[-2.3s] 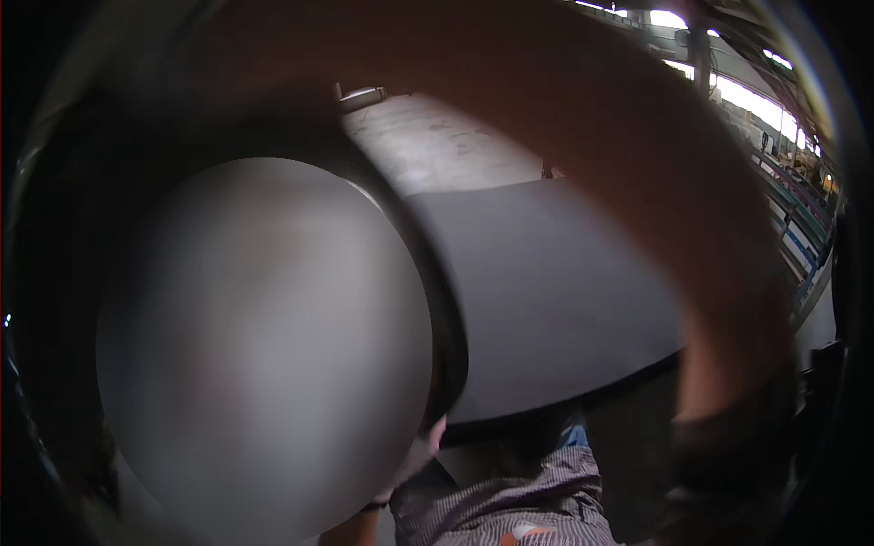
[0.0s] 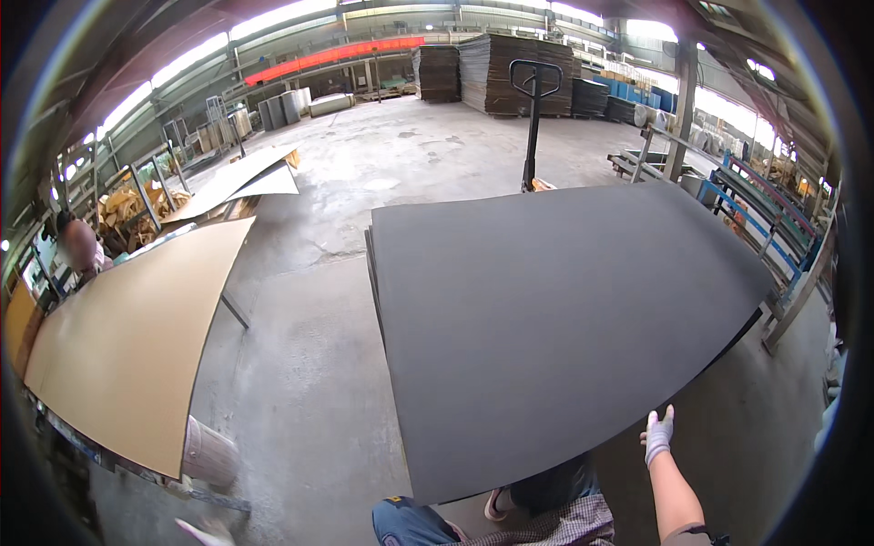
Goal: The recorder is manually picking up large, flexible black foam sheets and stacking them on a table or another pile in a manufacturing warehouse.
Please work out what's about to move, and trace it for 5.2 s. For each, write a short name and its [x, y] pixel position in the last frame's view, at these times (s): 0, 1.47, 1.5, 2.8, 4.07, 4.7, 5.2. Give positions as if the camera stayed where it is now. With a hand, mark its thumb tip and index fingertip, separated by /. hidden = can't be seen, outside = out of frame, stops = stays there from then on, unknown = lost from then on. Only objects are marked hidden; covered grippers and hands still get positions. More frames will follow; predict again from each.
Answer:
black foam sheet with tan backing: [553, 321] [597, 431] [597, 431] hidden hidden hidden hidden
black foam sheet with tan backing: [130, 334] [29, 271] [223, 97] [537, 358] [579, 309] stops
black foam sheet with tan backing: hidden hidden hidden [91, 343] [91, 343] [209, 430] [164, 447]
left hand: [191, 513]/[203, 504] [486, 523]/[512, 480] [486, 521]/[513, 471] [318, 533]/[301, 518] [176, 506]/[189, 494] outside [205, 496]/[185, 470]

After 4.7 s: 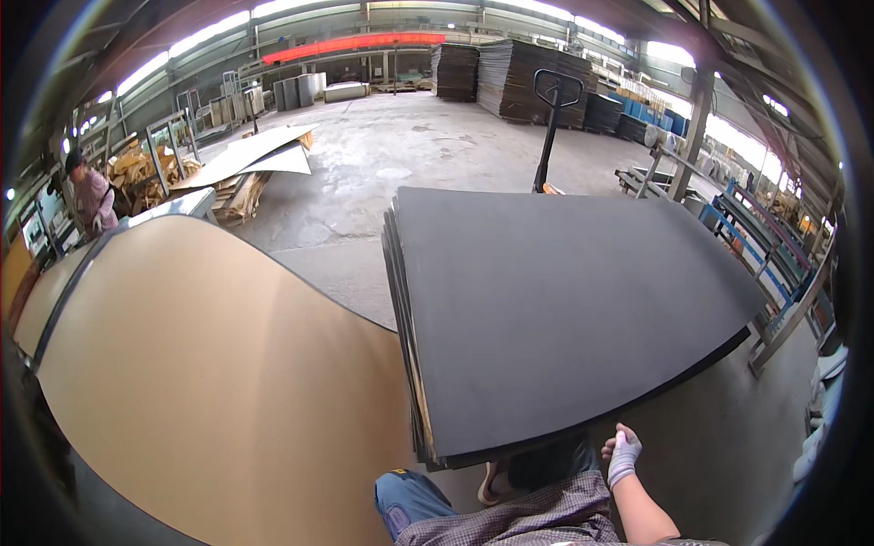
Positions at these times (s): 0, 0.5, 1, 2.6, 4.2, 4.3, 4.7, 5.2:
black foam sheet with tan backing: [218, 389] [283, 346] [420, 60] [555, 304] [718, 291] [718, 291] [718, 291] hidden
black foam sheet with tan backing: [44, 300] [44, 300] [44, 300] [44, 300] [214, 376] [262, 244] [499, 81] [547, 335]
left hand: outside [212, 460]/[189, 431] [541, 410]/[568, 346] [501, 447]/[508, 432] [166, 444]/[169, 426] [287, 426]/[279, 400] [572, 435]/[600, 378] [502, 490]/[514, 468]
right hand: [620, 429]/[620, 424] [387, 494]/[333, 459] [669, 82]/[646, 61] [592, 403]/[609, 386] [329, 443]/[241, 379] unknown

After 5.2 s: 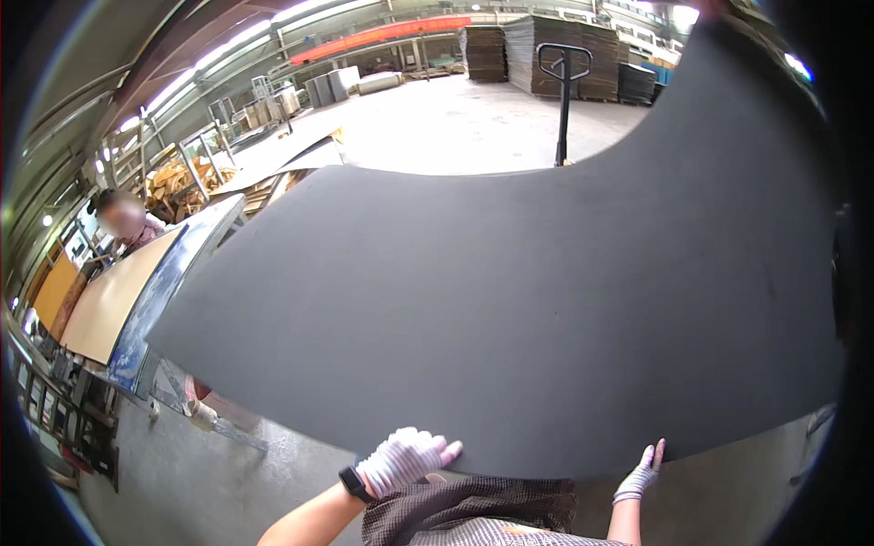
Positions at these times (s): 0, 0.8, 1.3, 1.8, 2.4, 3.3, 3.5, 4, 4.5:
black foam sheet with tan backing: [519, 314] [538, 306] [569, 289] [533, 281] [533, 281] [533, 281] [533, 281] hidden hidden
black foam sheet with tan backing: [112, 298] [112, 298] [112, 298] [112, 298] [200, 368] [51, 355] [322, 118] [489, 306] [526, 308]
left hand: [445, 460]/[460, 441] [391, 452]/[398, 423] [505, 440]/[507, 407] [277, 408]/[268, 417] [342, 504]/[337, 509] [442, 459]/[450, 396] [453, 440]/[458, 381] [425, 473]/[444, 461] [500, 464]/[508, 452]
right hand: [652, 447]/[664, 438] [670, 395]/[681, 388] [636, 381]/[669, 378] [650, 397]/[667, 392] [653, 385]/[656, 380] [86, 319]/[67, 301] outside [658, 418]/[661, 412] [576, 447]/[593, 433]

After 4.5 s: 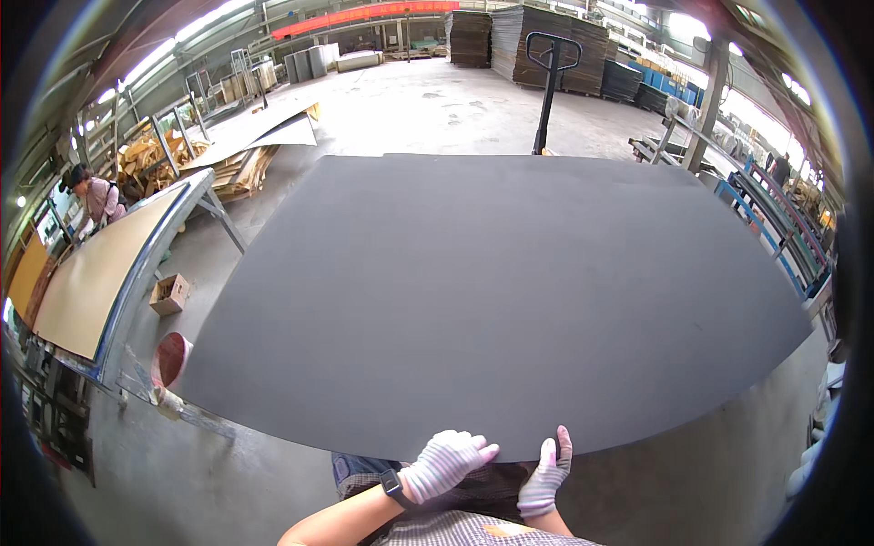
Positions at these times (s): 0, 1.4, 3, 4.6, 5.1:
black foam sheet with tan backing: [498, 300] [554, 278] [554, 278] hidden hidden
black foam sheet with tan backing: [98, 280] [175, 291] [446, 171] [525, 277] [530, 268]
black foam sheet with tan backing: hidden hidden [58, 296] [58, 296] [162, 291]
left hand: [473, 462]/[481, 449] [189, 394]/[201, 390] [483, 406]/[525, 361] [479, 421]/[482, 388] [187, 395]/[194, 413]
right hand: [548, 443]/[565, 429] [631, 430]/[641, 423] [717, 92]/[710, 58] [601, 364]/[600, 389] [607, 446]/[607, 450]

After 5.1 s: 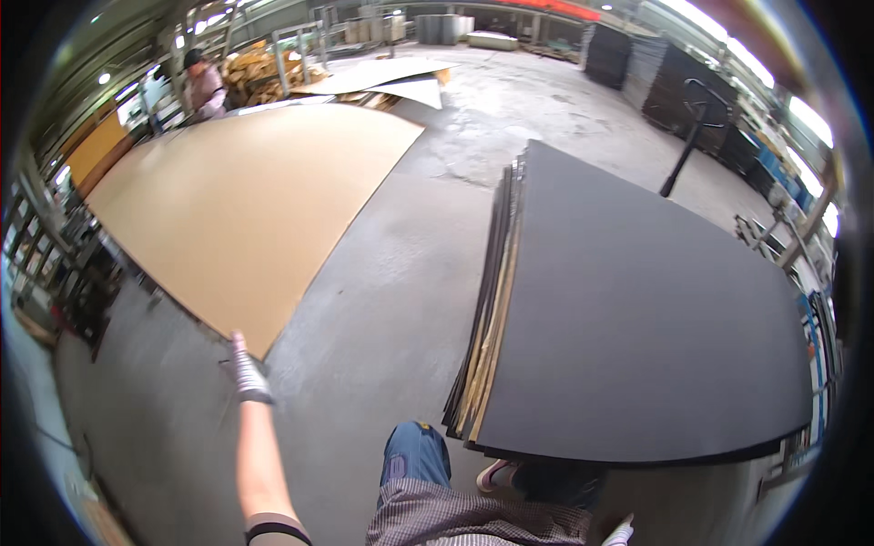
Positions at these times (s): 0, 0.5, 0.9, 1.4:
black foam sheet with tan backing: [246, 212] [276, 273] [268, 287] hidden
left hand: [236, 333]/[235, 349] [326, 457]/[320, 454] [218, 403]/[220, 399] [558, 479]/[596, 442]
right hand: [627, 512]/[622, 514] [664, 487]/[645, 495] [678, 407]/[658, 416] unknown

